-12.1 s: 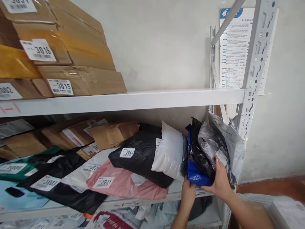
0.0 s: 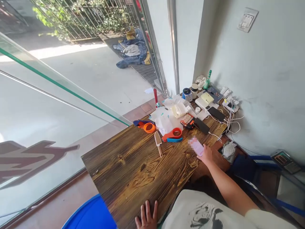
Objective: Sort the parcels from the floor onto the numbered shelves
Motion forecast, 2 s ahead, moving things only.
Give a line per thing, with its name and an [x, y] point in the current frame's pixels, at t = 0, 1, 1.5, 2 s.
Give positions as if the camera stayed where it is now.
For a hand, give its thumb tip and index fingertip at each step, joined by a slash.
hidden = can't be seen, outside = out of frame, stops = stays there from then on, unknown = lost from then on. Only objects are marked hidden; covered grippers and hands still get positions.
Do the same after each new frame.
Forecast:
smartphone: [197, 147] [191, 161] outside outside
right hand: [199, 157]/[202, 145] [196, 166]/[184, 155] [174, 225]/[152, 219] outside

